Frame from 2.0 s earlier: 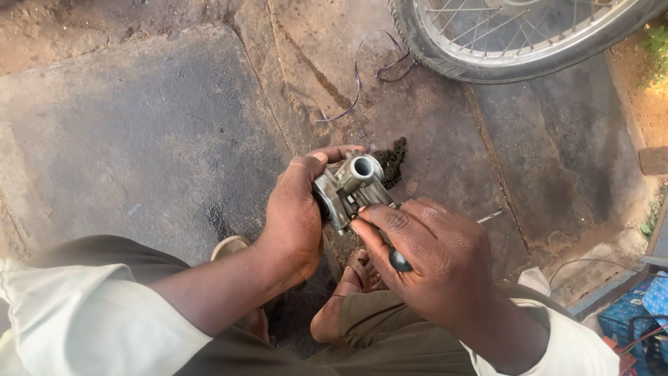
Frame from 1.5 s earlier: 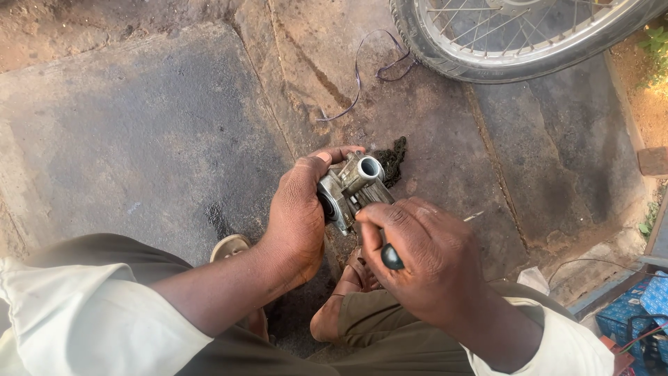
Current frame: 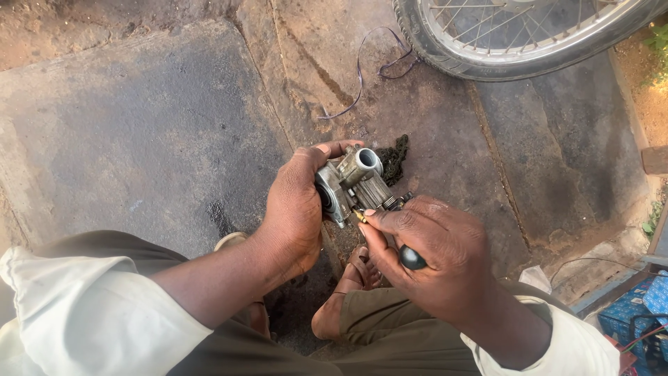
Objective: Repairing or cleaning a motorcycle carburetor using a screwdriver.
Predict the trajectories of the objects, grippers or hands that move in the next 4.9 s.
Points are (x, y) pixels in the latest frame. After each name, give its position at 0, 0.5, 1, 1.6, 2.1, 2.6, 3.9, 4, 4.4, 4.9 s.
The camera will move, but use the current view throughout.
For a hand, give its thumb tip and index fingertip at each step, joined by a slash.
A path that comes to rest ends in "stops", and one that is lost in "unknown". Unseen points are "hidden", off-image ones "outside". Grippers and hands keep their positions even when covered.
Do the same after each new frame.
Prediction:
metal carburetor body: (354, 186) (349, 188) (347, 178) (316, 141) (324, 135) (297, 100) (322, 107) (315, 100) (264, 58) (235, 53)
green-handled screwdriver: (415, 255) (428, 265) (453, 164) (375, 187) hidden hidden (403, 233) stops
brass needle screw: (360, 216) (357, 220) (418, 155) (361, 191) (351, 193) stops
left hand: (316, 151)/(361, 150) (319, 152)/(371, 153) (314, 142)/(366, 140) (280, 109)/(304, 109) (284, 107)/(301, 107) (249, 75)/(270, 72) (296, 92)/(325, 57) (282, 87)/(316, 53) (190, 31)/(241, 6) (174, 17)/outside
right hand: (364, 230)/(374, 216) (372, 238)/(379, 228) (426, 153)/(430, 157) (364, 189)/(367, 187) (389, 186)/(394, 189) (351, 113)/(342, 104) (366, 90)/(314, 72) (366, 91)/(312, 70) (387, 95)/(298, 66) (383, 91)/(307, 55)

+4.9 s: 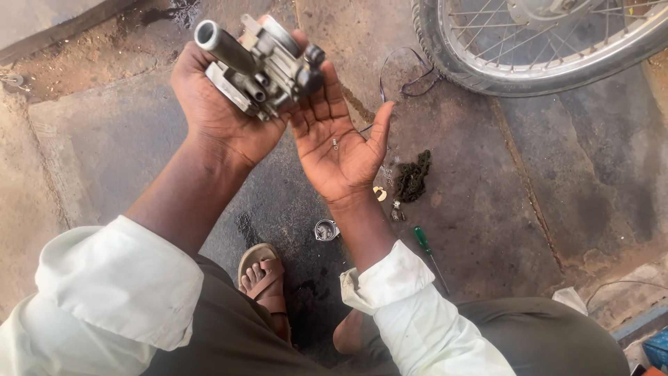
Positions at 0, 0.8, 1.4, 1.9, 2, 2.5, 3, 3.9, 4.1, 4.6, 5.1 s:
metal carburetor body: (263, 69) (286, 83) (304, 106) (318, 123) (318, 123) (322, 116) (320, 109) (326, 111) (336, 134) (345, 157) (362, 143)
left hand: (214, 40)/(270, 17) (240, 52)/(293, 32) (254, 62)/(283, 71) (274, 72)/(301, 106) (275, 76)/(299, 108) (275, 79)/(299, 106) (284, 81)/(302, 97) (289, 78)/(312, 98) (316, 89)/(360, 106) (326, 98)/(369, 119) (335, 97)/(361, 119)
right hand: (398, 101)/(326, 70) (397, 104)/(327, 72) (373, 186)/(383, 195) (406, 216)/(405, 216) (408, 215)/(406, 214) (398, 208)/(396, 206) (376, 215)/(375, 211) (385, 205)/(387, 202) (389, 183)/(389, 181) (408, 214)/(406, 194) (414, 254)/(428, 243)

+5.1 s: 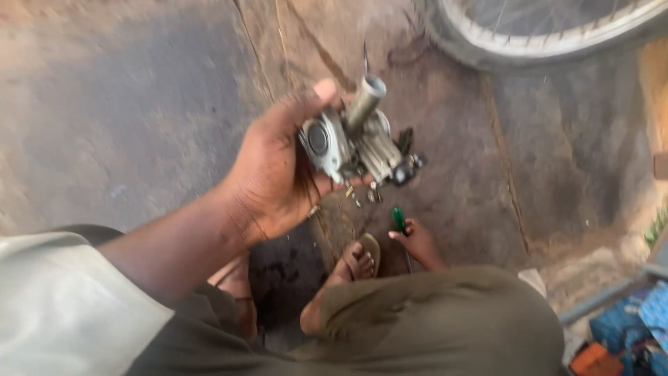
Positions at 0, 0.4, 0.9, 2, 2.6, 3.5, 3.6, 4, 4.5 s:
metal carburetor body: (353, 144) (350, 136) (332, 135) (319, 200) (336, 205) (356, 180) (357, 179) (342, 167) (346, 168)
green-handled screwdriver: (403, 230) (429, 231) (556, 220) (347, 322) (371, 257) (388, 232) (389, 231) (395, 224) (399, 224)
left hand: (321, 85)/(352, 111) (298, 86)/(350, 85) (278, 63)/(351, 75) (294, 145)/(352, 172) (320, 159)/(376, 180) (355, 204)/(394, 129) (349, 204)/(397, 128) (323, 184)/(369, 122) (333, 170)/(365, 127)
right hand: (393, 235)/(407, 223) (423, 235)/(435, 227) (483, 231)/(483, 211) (313, 310)/(352, 307) (327, 295)/(347, 286) (347, 242)/(374, 240) (348, 242)/(371, 238) (344, 240)/(366, 234) (349, 235)/(385, 234)

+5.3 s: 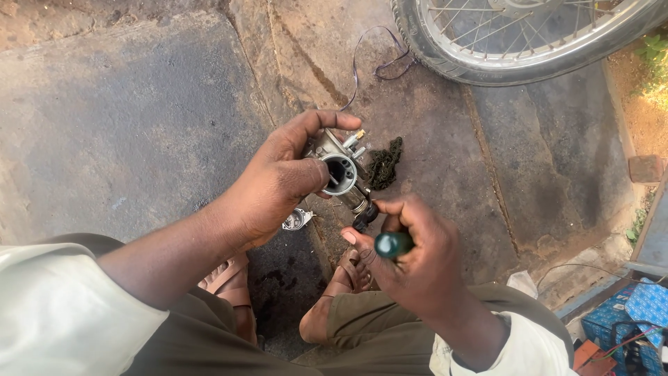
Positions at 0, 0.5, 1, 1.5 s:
metal carburetor body: (338, 170) (344, 177) (344, 182) (343, 183)
left hand: (324, 182)/(354, 125) (330, 189)/(360, 125) (332, 196)/(366, 124) (333, 194)/(363, 126)
right hand: (349, 236)/(376, 218) (350, 231)/(376, 221) (353, 247)/(378, 235) (353, 237)/(376, 233)

